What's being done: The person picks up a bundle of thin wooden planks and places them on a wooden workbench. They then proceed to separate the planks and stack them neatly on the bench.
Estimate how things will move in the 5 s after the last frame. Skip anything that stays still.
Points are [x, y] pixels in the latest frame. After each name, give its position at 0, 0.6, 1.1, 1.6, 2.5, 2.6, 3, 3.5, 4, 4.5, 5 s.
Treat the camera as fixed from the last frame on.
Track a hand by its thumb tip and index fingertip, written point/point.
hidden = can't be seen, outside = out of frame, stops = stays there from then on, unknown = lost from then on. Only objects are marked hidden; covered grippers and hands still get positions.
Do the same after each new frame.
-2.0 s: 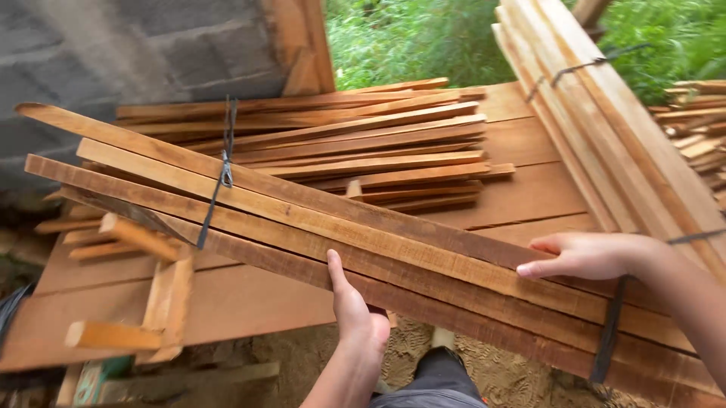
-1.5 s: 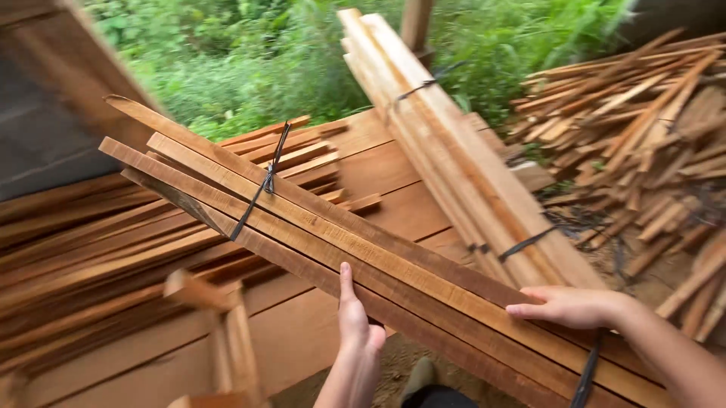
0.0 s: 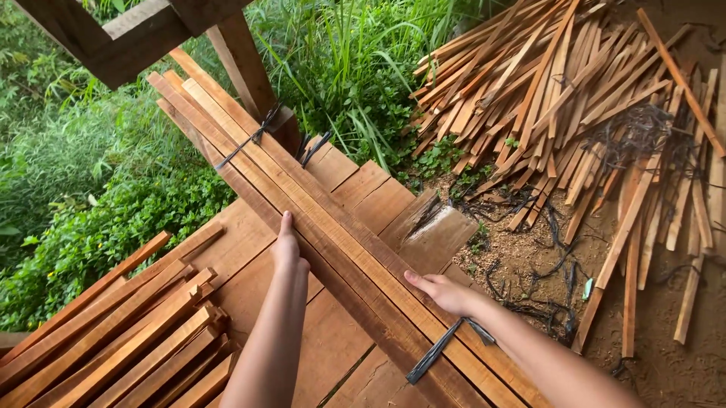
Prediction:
tied bundle of wooden planks: [335, 249] [327, 257] [326, 263] [323, 255] [332, 245] [334, 250] [336, 257] [341, 259] [335, 259] [374, 271] [149, 205]
left hand: [287, 212]/[295, 219] [287, 257]/[297, 251] [308, 296]/[324, 287] [311, 294]/[329, 283] [372, 372]/[393, 349] [370, 374]/[401, 350] [372, 377]/[398, 356] [371, 378]/[403, 358] [367, 363]/[387, 348] [313, 402]/[300, 374] outside
right hand: [408, 276]/[423, 278] [397, 285]/[415, 288] [393, 303]/[410, 307] [404, 301]/[428, 313] [452, 328]/[447, 311] [455, 326]/[445, 314] [448, 331]/[432, 337] [449, 331]/[439, 324] [441, 326]/[436, 315] [416, 405]/[419, 346] outside

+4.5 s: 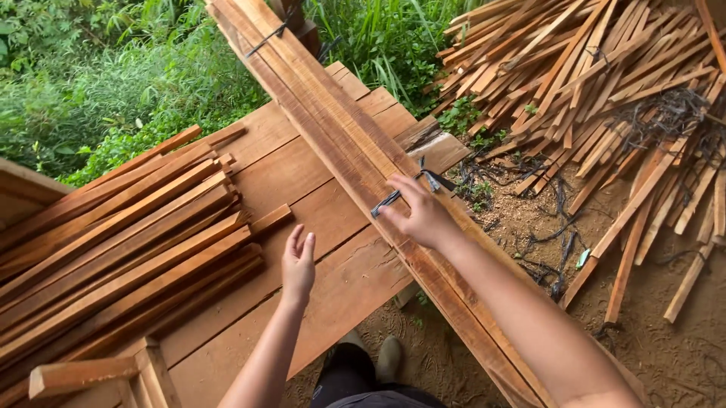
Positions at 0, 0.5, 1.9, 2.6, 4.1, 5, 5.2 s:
tied bundle of wooden planks: [369, 164] [213, 73] [213, 73] [213, 73] [213, 73] hidden hidden
left hand: [311, 236]/[303, 225] [209, 281]/[195, 263] outside outside [35, 386]/[13, 379] [19, 287]/outside [30, 278]/[17, 267]
right hand: [381, 211]/[390, 183] [283, 306]/[291, 268] [55, 404]/[66, 360] outside/[54, 398] [106, 345]/[109, 316] [105, 234]/[107, 209] [115, 225]/[110, 207]

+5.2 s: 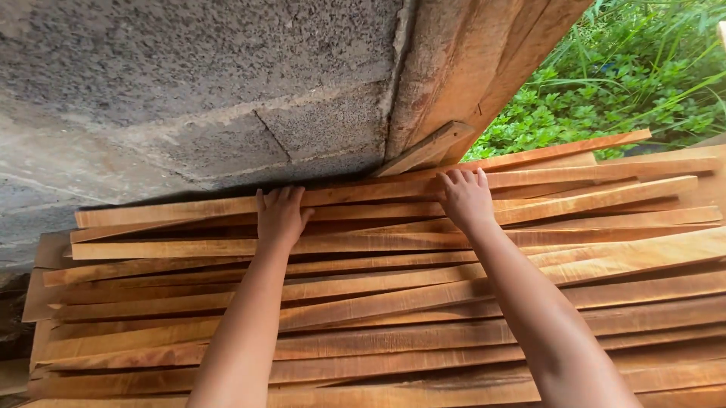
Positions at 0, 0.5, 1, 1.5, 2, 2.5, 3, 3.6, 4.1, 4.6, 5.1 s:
thin plank with dark middle: [510, 160] [510, 160] [510, 160] [510, 160] [510, 160] [510, 160] [510, 160] [510, 160] [362, 196] [373, 202] [393, 339]
thin orange plank: [374, 211] [374, 211] [374, 211] [374, 211] [374, 211] [374, 211] [374, 211] [383, 204] [374, 203] [375, 220] [395, 396]
square-ended brown plank: [374, 192] [369, 306] [385, 359] [385, 359] [385, 359] hidden hidden hidden hidden hidden hidden
long golden plank: [363, 243] [363, 243] [363, 243] [370, 251] [368, 297] [373, 347] [380, 338] [380, 338] [380, 338] [380, 338] hidden
left hand: [311, 209]/[299, 186] [281, 319]/[275, 295] [305, 278]/[290, 243] [309, 270]/[290, 244] [318, 319]/[279, 295] [306, 376]/[273, 321] [303, 265]/[284, 233] [299, 228]/[291, 211] [295, 232]/[282, 200] [289, 238]/[280, 207] outside/[276, 348]
right hand: [436, 198]/[441, 172] [466, 309]/[461, 284] [436, 264]/[446, 230] [424, 263]/[437, 232] [456, 295]/[467, 256] [458, 384]/[458, 313] [450, 250]/[462, 214] [457, 213]/[451, 187] [444, 211]/[448, 163] [467, 227]/[469, 190] [512, 390]/[499, 321]

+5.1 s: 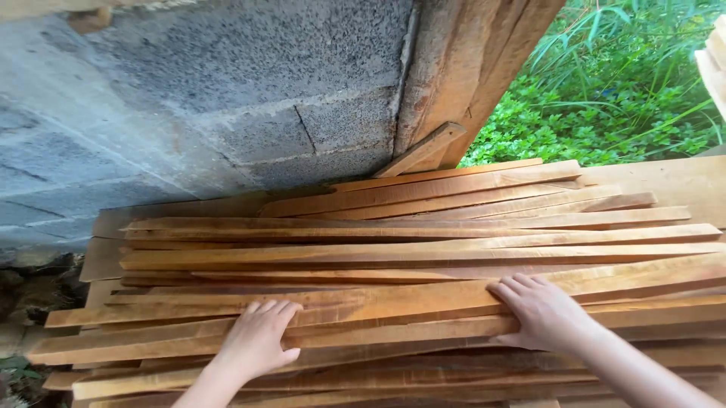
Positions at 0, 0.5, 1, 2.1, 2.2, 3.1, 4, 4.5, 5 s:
thin plank with dark middle: [397, 300] [423, 346] [422, 384] outside outside outside outside outside outside
thin orange plank: [397, 332] [420, 354] [417, 396] outside stops
left hand: [297, 353]/[297, 305] [356, 356]/[328, 303] [348, 383]/[321, 338] outside/[302, 378] outside outside outside outside outside
right hand: [496, 341]/[487, 285] [450, 360]/[473, 297] [449, 378]/[476, 326] outside/[491, 389] outside outside outside outside outside

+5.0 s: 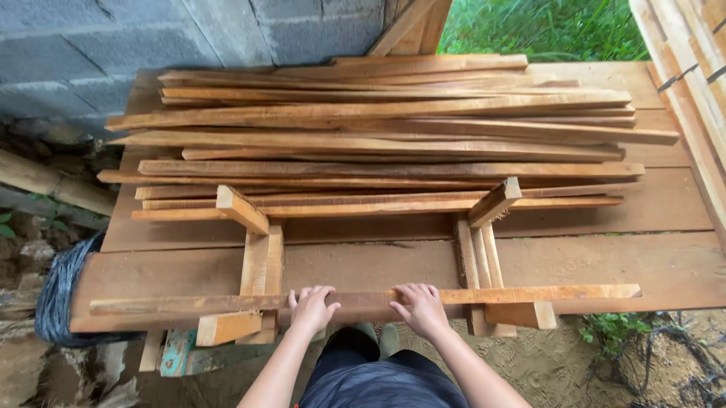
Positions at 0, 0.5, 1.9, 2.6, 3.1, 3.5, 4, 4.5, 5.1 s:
thin orange plank: [380, 209] [380, 209] [380, 209] [380, 209] [380, 209] [380, 209] [380, 209] [380, 209] [371, 196]
left hand: [338, 307]/[332, 292] [340, 309]/[333, 294] [346, 309]/[332, 300] [340, 310]/[333, 298] [340, 310]/[333, 300] [339, 311]/[327, 297] [343, 309]/[334, 298] [339, 265]/[332, 256] [320, 216]/[314, 204]
right hand: [392, 303]/[396, 287] [393, 304]/[398, 289] [380, 308]/[392, 290] [369, 307]/[391, 299] [364, 309]/[390, 301] [370, 303]/[382, 292] [373, 310]/[385, 294] [391, 237]/[402, 219] [406, 211]/[411, 199]

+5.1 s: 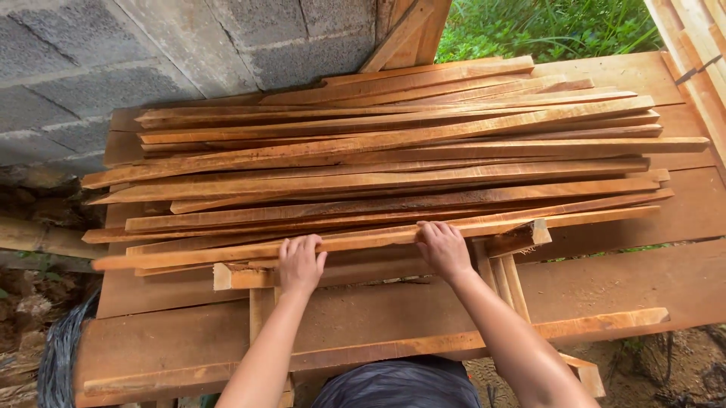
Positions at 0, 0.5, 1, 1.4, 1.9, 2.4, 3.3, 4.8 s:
thin orange plank: [380, 237] [377, 280] [386, 314] [383, 314] [380, 327] [382, 323] [386, 326] [391, 328]
left hand: [326, 254]/[318, 241] [301, 298]/[291, 290] [333, 328]/[326, 314] [352, 339]/[332, 311] [358, 350]/[338, 317] [368, 352]/[350, 311] [368, 353]/[349, 313] [366, 358]/[354, 322]
right hand: [418, 243]/[421, 229] [438, 274]/[445, 271] [427, 316]/[429, 308] [405, 319]/[419, 305] [393, 328]/[402, 313] [388, 329]/[402, 312] [391, 325]/[403, 317] [398, 358]/[406, 323]

